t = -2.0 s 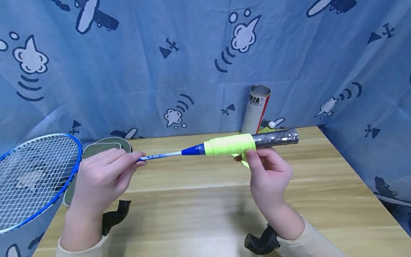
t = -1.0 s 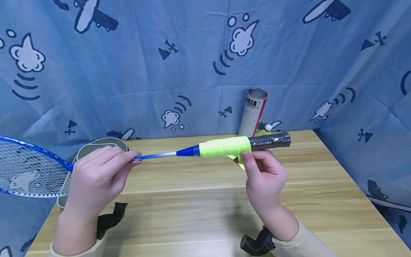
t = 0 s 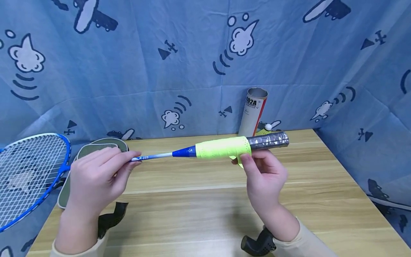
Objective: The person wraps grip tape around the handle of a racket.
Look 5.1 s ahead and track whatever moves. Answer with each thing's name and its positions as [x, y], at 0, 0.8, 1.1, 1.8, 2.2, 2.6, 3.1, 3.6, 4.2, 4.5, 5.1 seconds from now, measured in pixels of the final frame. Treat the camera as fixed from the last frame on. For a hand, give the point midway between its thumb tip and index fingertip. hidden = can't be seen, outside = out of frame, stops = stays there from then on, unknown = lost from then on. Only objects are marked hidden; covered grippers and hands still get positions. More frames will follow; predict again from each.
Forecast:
left hand: [147, 157] [147, 158] [148, 161] [150, 164] [148, 164] [149, 168] [147, 167] [149, 166] [147, 160] [146, 156] [149, 159]

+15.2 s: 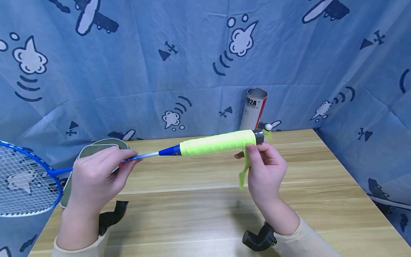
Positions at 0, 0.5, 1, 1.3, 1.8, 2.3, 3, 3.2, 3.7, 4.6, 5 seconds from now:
left hand: [146, 158] [146, 156] [146, 160] [146, 159] [147, 161] [147, 157] [146, 161] [148, 163] [147, 161] [150, 165] [152, 165]

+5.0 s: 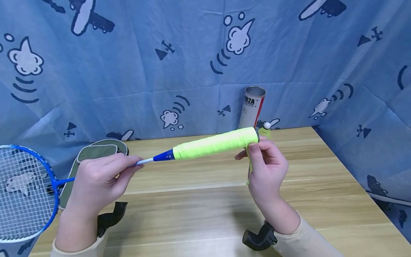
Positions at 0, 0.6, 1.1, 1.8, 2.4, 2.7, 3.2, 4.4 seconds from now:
blue badminton racket: [136, 164] [137, 168] [136, 166] [134, 160] [134, 164] [137, 163] [139, 164] [147, 170]
neon yellow grip tape: [216, 143] [216, 144] [214, 144] [212, 141] [212, 143] [211, 144] [213, 145] [219, 152]
left hand: [149, 165] [152, 172] [150, 171] [147, 162] [151, 164] [150, 165] [150, 167] [156, 175]
right hand: [255, 145] [255, 147] [254, 145] [254, 143] [254, 145] [254, 146] [254, 148] [266, 140]

